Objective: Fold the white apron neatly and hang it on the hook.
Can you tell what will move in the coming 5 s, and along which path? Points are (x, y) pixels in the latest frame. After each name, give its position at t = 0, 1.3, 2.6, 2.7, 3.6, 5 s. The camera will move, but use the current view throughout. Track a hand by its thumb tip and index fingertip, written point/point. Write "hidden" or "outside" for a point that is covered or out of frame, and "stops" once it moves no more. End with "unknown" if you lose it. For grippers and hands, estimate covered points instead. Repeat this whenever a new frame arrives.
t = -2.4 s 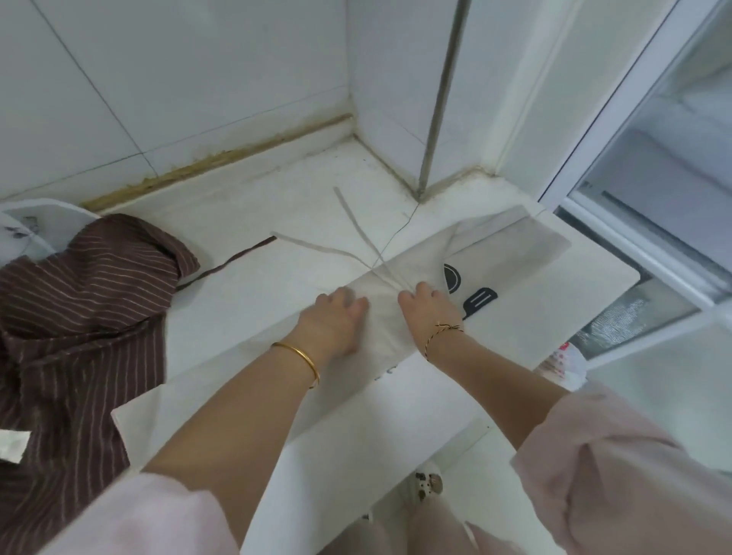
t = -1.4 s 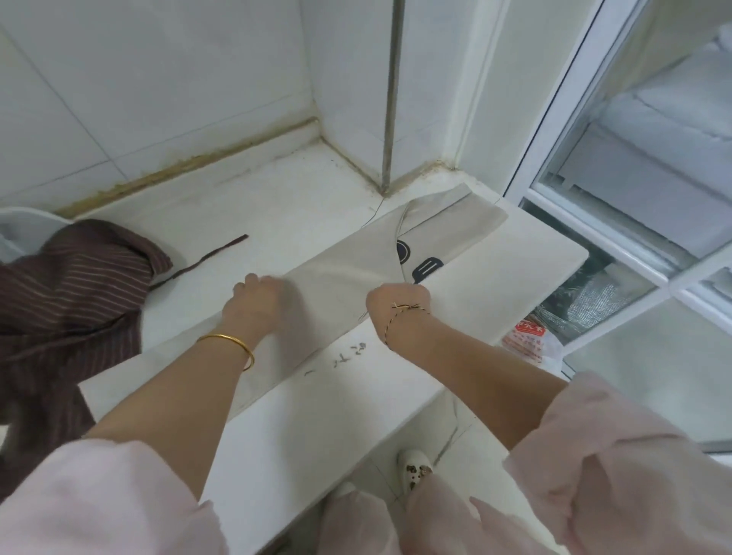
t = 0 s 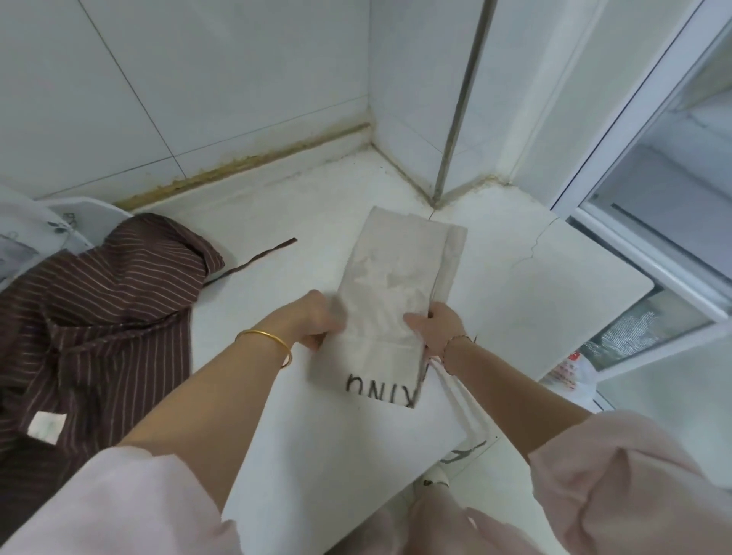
white apron with cutlery print: (389, 304) (367, 314) (369, 313) (369, 312) (357, 286) (360, 285)
left hand: (344, 328)/(330, 330) (320, 266)/(312, 260) (317, 362)/(339, 336) (324, 351)/(341, 337) (327, 295)/(313, 300) (348, 280)/(345, 255)
right hand: (407, 313)/(410, 321) (400, 284)/(407, 291) (434, 305)/(400, 301) (431, 304)/(400, 300) (399, 279)/(402, 292) (377, 268)/(368, 255)

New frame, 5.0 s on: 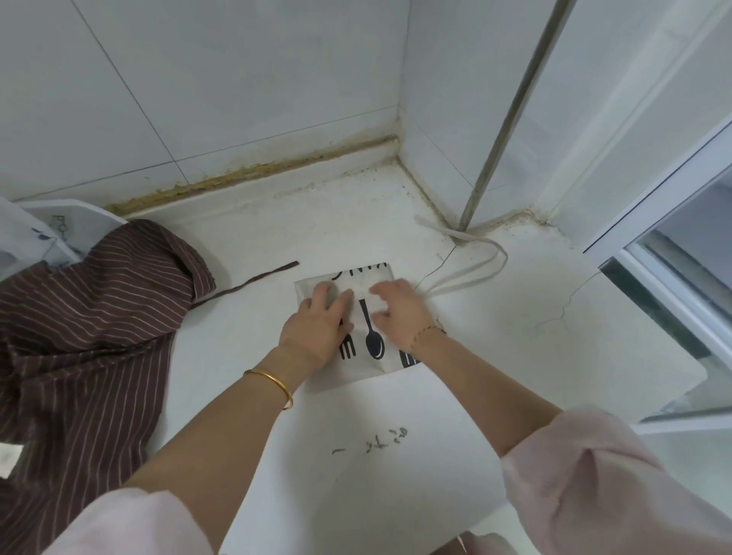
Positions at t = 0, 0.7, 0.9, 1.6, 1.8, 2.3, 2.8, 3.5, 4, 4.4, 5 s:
white apron with cutlery print: (360, 326) (361, 346) (362, 355) (368, 313) (378, 339) (363, 341) (369, 334) (370, 343) (380, 342) (398, 356) (475, 315)
left hand: (348, 319)/(348, 288) (328, 309)/(324, 287) (334, 318)/(330, 301) (344, 342)/(356, 326) (351, 352)/(347, 350) (323, 323)/(313, 332) (367, 376)/(361, 336) (348, 343)/(334, 325) (370, 339)/(360, 329) (412, 343)/(404, 341) (490, 284)/(494, 294)
right hand: (381, 311)/(373, 292) (373, 300)/(373, 273) (379, 313)/(381, 296) (403, 337)/(399, 324) (403, 335)/(418, 327) (400, 306)/(412, 309) (395, 308)/(413, 293) (396, 321)/(398, 311) (395, 328)/(396, 311) (459, 322)/(456, 318) (522, 272)/(527, 245)

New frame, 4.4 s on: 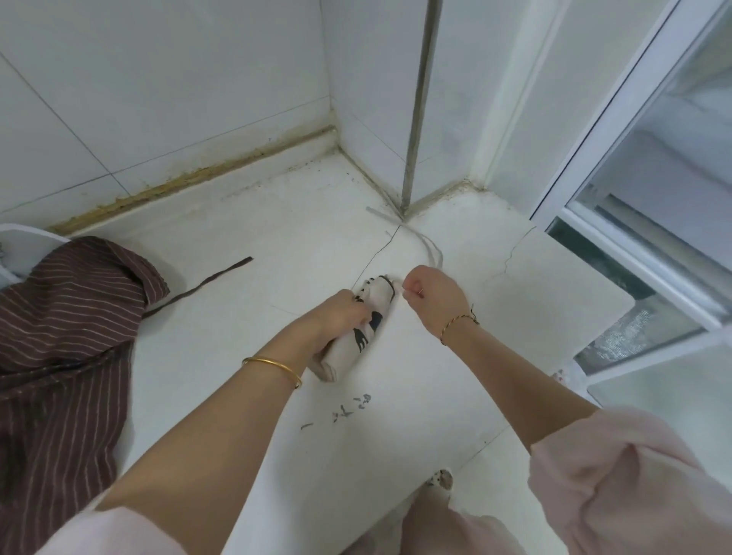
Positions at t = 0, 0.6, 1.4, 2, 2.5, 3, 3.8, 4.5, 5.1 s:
white apron with cutlery print: (358, 328) (420, 276) (455, 229) (443, 247) (417, 196) (423, 215) (429, 283) (440, 270) (431, 306)
left hand: (368, 312)/(362, 313) (428, 244)/(432, 252) (457, 193)/(465, 201) (448, 212)/(452, 213) (387, 196)/(391, 203) (397, 198)/(411, 194) (422, 250)/(423, 254) (425, 263)/(430, 279) (427, 292)/(422, 314)
right hand: (411, 288)/(408, 285) (459, 230)/(460, 205) (456, 231)/(465, 241) (444, 202)/(439, 203) (426, 231)/(427, 252) (434, 195)/(458, 206) (444, 268)/(451, 264) (448, 267)/(460, 252) (421, 318)/(431, 297)

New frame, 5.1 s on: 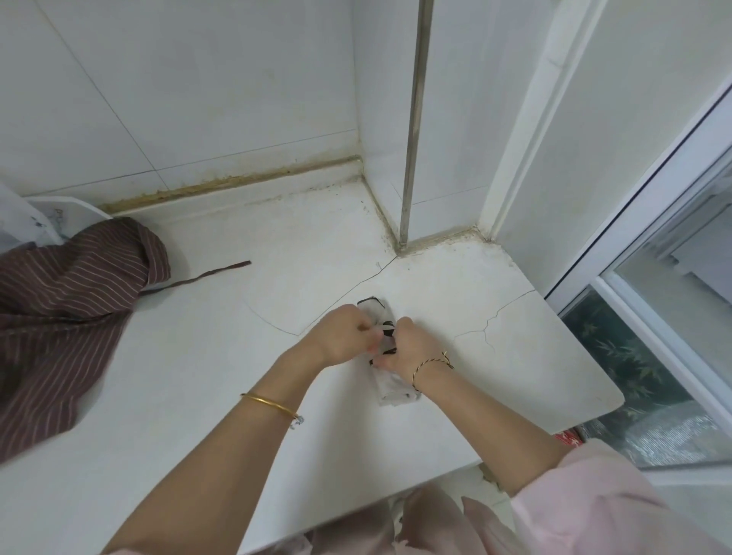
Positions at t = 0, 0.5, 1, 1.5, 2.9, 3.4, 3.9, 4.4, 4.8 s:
left hand: (380, 332)/(368, 353) (395, 351)/(411, 350) (383, 317)/(394, 330) (382, 331)/(378, 314) (348, 336)/(335, 351) (396, 328)/(409, 329) (395, 318)/(398, 331) (393, 334)/(394, 325) (392, 340)/(401, 323)
right hand: (377, 357)/(395, 339) (400, 339)/(398, 346) (398, 339)/(398, 327) (399, 334)/(392, 335) (428, 331)/(436, 342) (414, 331)/(426, 341) (410, 330)/(402, 322) (409, 342)/(410, 343) (409, 338)/(399, 326)

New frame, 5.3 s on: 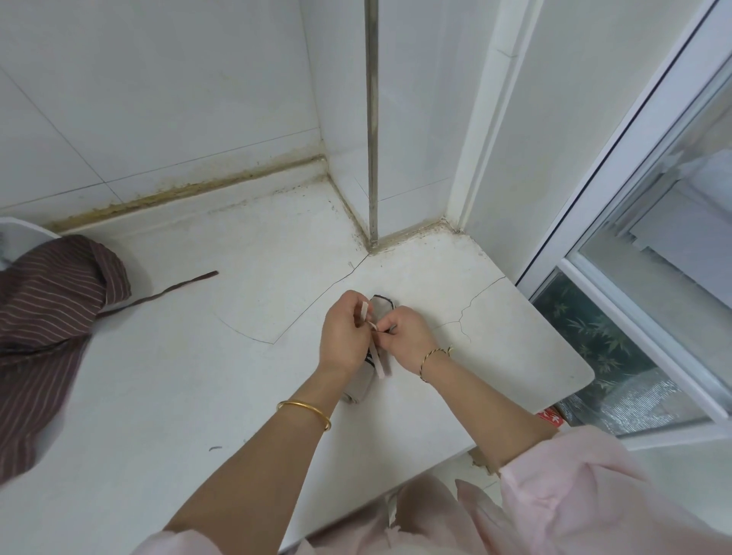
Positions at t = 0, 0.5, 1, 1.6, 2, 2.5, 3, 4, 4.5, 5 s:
white apron with cutlery print: (369, 351) (364, 354) (360, 352) (359, 349) (429, 252) outside outside outside outside outside
left hand: (357, 331)/(371, 314) (362, 329)/(370, 326) (357, 329)/(351, 330) (365, 332)/(351, 320) (417, 245)/(422, 236) outside outside outside outside outside
right hand: (376, 337)/(385, 351) (382, 329)/(376, 318) (382, 337)/(384, 338) (387, 337)/(385, 334) (430, 259)/(423, 240) outside outside outside outside outside

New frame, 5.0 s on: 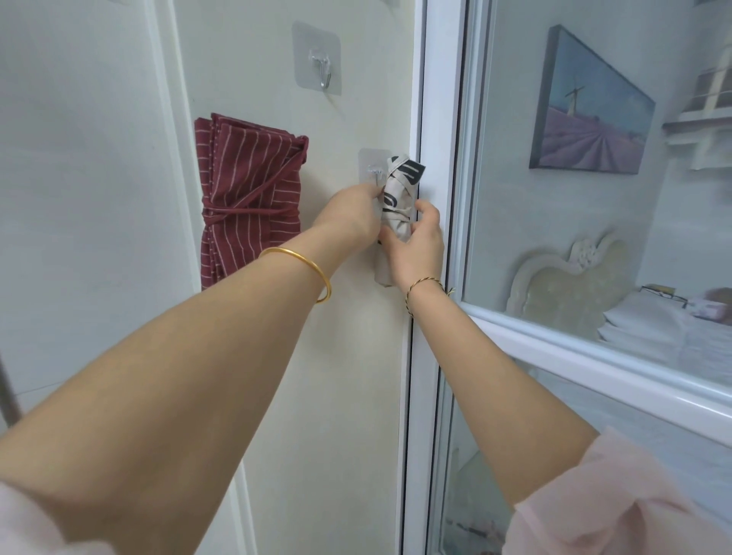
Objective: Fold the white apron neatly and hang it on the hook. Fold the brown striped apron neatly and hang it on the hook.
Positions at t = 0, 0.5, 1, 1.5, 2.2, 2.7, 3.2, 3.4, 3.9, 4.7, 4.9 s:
white apron with cutlery print: (396, 214) (392, 229) (372, 272) hidden hidden hidden hidden hidden hidden hidden hidden
left hand: (363, 217)/(381, 188) (359, 266)/(366, 246) outside unknown
right hand: (375, 224)/(410, 204) (375, 254)/(414, 233) outside unknown

